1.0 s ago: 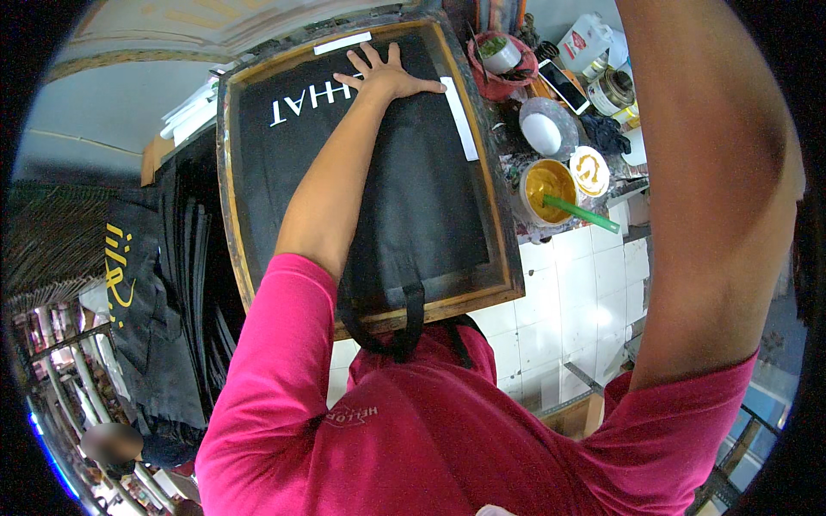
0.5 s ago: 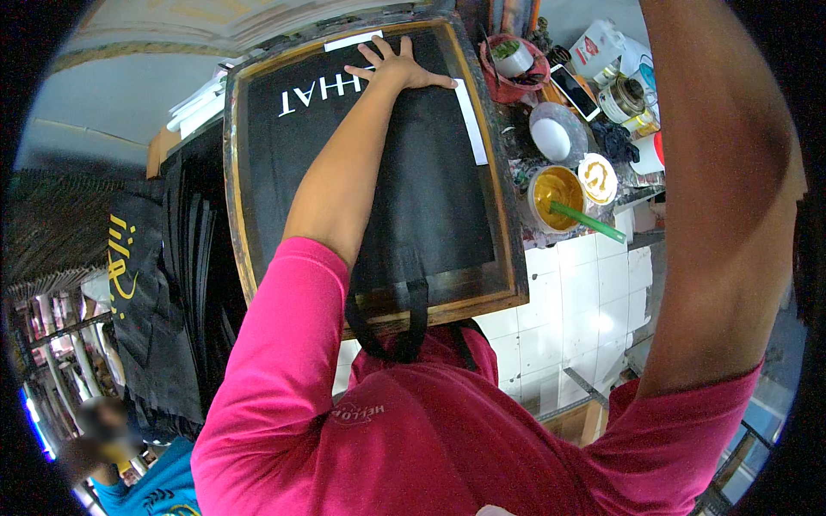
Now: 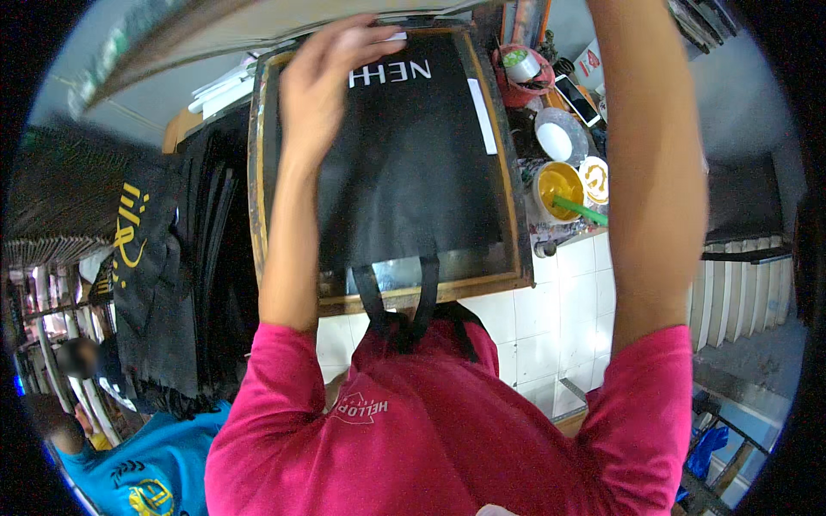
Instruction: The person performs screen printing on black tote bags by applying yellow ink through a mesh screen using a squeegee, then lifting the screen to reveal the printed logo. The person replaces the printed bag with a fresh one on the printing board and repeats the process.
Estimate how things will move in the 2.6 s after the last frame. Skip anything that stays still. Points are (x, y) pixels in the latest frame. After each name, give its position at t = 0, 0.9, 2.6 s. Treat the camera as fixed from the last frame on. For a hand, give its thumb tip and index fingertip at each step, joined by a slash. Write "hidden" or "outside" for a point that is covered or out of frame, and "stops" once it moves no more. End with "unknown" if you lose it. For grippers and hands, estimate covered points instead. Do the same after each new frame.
framed mesh printing screen: (245, 15) (353, 140) (353, 140)
wooden-handled squeegee: hidden (353, 246) (338, 162)
left hand: (357, 41)/(352, 20) (342, 289)/(355, 278) (304, 189)/(293, 177)
right hand: outside (406, 237)/(414, 218) (371, 175)/(401, 145)

